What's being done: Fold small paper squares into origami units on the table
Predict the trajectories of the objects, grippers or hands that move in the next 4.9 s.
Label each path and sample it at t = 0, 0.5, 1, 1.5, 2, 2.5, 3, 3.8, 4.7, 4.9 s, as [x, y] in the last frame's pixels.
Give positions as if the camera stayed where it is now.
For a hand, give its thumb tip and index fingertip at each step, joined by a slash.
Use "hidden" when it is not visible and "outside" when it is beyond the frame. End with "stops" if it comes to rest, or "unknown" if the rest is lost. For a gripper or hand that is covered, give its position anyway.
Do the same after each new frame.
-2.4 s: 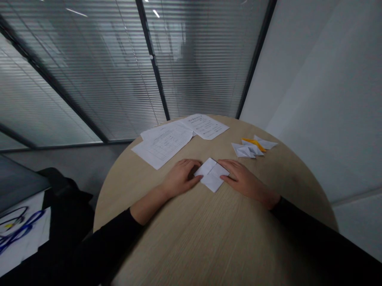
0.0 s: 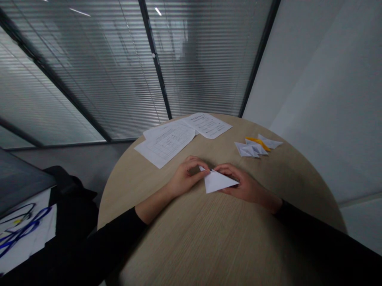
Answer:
white origami paper boat: [217, 181] [219, 189] [218, 184] [216, 173] [214, 178] stops
left hand: [210, 172]/[208, 173] [212, 177]/[210, 176] [217, 197]/[213, 186] [209, 176]/[206, 177] [212, 177]/[212, 174] [208, 177]/[208, 171] [203, 185]/[209, 186] [212, 188]/[214, 170] [212, 190]/[209, 174] [212, 190]/[208, 175]
right hand: [218, 191]/[213, 173] [218, 201]/[216, 186] [217, 197]/[217, 185] [222, 177]/[227, 179] [219, 177]/[218, 176] [220, 177]/[219, 169] [225, 185]/[217, 186] [215, 188]/[212, 170] [216, 187]/[221, 176] [216, 187]/[221, 178]

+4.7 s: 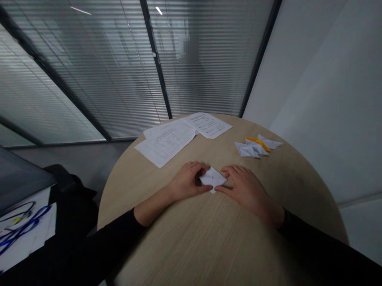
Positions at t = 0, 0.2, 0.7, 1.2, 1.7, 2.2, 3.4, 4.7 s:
white origami paper boat: [213, 179] [213, 179] [213, 179] [211, 175] [213, 183] [212, 179] [211, 168] [210, 168]
left hand: [211, 190]/[208, 174] [211, 189]/[208, 174] [211, 190]/[210, 168] [211, 184]/[209, 166] [208, 187]/[212, 183] [208, 181]/[213, 174] [208, 170]/[206, 165] [213, 166]/[211, 171]
right hand: [215, 187]/[220, 176] [216, 186]/[221, 178] [217, 180]/[221, 169] [219, 178]/[217, 169] [224, 182]/[218, 186] [219, 180]/[214, 178] [214, 165]/[213, 165] [212, 166]/[212, 167]

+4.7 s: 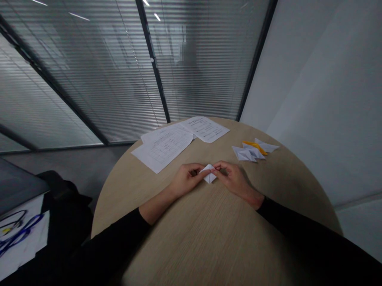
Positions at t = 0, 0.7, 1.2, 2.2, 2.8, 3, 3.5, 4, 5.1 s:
white origami paper boat: [209, 173] [208, 177] [209, 164] [210, 171] [221, 169] [251, 150] [269, 142] stops
left hand: [211, 171]/[209, 176] [209, 170]/[208, 172] [197, 158]/[197, 161] [209, 171]/[205, 170] [209, 177]/[208, 171] [209, 176]/[210, 173] [209, 176]/[210, 174] [208, 179]/[209, 169] [213, 195]/[209, 168]
right hand: [211, 170]/[210, 172] [210, 170]/[212, 175] [222, 160]/[223, 162] [212, 172]/[213, 172] [228, 167]/[228, 168] [262, 154]/[261, 152] [280, 141]/[278, 143] [279, 146]/[276, 139] [221, 194]/[215, 170]

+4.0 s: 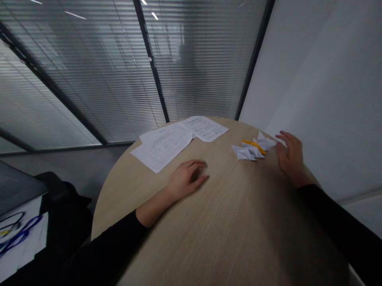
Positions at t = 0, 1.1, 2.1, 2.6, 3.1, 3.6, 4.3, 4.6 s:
white origami paper boat: [242, 153] [242, 153] [241, 153] [229, 161] [213, 174] [215, 186] [212, 171] [212, 173]
left hand: [208, 178]/[208, 169] [212, 194]/[209, 168] [203, 172]/[205, 170] [203, 171]/[204, 165] [208, 176]/[211, 169] [212, 180]/[210, 181] [208, 174]/[208, 167] [210, 175]/[210, 174]
right hand: [277, 144]/[274, 137] [220, 193]/[215, 169] [252, 160]/[253, 161] [240, 165]/[238, 166] [217, 171]/[215, 170] [218, 175]/[216, 178] [216, 169]/[212, 168] [216, 173]/[210, 167]

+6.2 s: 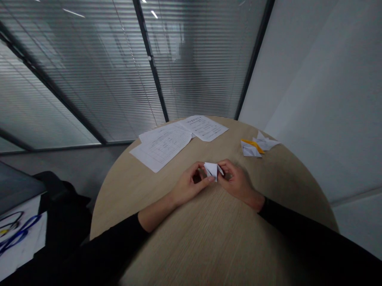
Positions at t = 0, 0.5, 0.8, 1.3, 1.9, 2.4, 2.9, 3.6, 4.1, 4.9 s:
white origami paper boat: [212, 171] [207, 173] [206, 167] [207, 168] [210, 174] [209, 164] [213, 167] [204, 165] [210, 169] [207, 171]
left hand: [215, 178]/[210, 173] [207, 177]/[210, 166] [206, 176]/[207, 159] [207, 173]/[207, 163] [210, 176]/[210, 166] [203, 166]/[203, 170] [211, 178]/[204, 169] [200, 170]/[200, 159] [206, 179]/[209, 163] [208, 178]/[203, 162]
right hand: [215, 175]/[215, 171] [209, 178]/[209, 175] [216, 172]/[209, 169] [215, 167]/[212, 170] [213, 170]/[211, 172] [213, 175]/[210, 169] [213, 171]/[210, 171] [219, 171]/[207, 164] [215, 169]/[216, 165] [225, 172]/[223, 170]

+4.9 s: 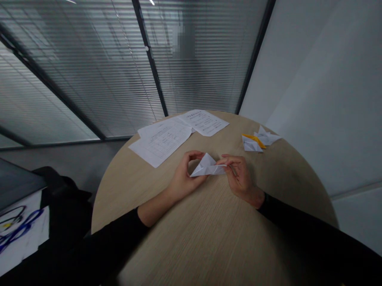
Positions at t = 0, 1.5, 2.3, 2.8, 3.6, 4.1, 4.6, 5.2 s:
white origami paper boat: [207, 166] [209, 161] [208, 165] [209, 159] [208, 167] [208, 167] [202, 166] [203, 167]
left hand: [209, 173]/[203, 157] [206, 166]/[203, 156] [207, 176]/[208, 160] [198, 168]/[198, 159] [207, 164]/[206, 164] [209, 166]/[207, 167] [205, 162]/[201, 164] [206, 163]/[198, 163]
right hand: [225, 167]/[223, 165] [220, 167]/[218, 150] [214, 171]/[210, 167] [223, 165]/[218, 161] [225, 168]/[216, 166] [216, 166]/[214, 159] [210, 175]/[208, 170] [210, 179]/[209, 171]

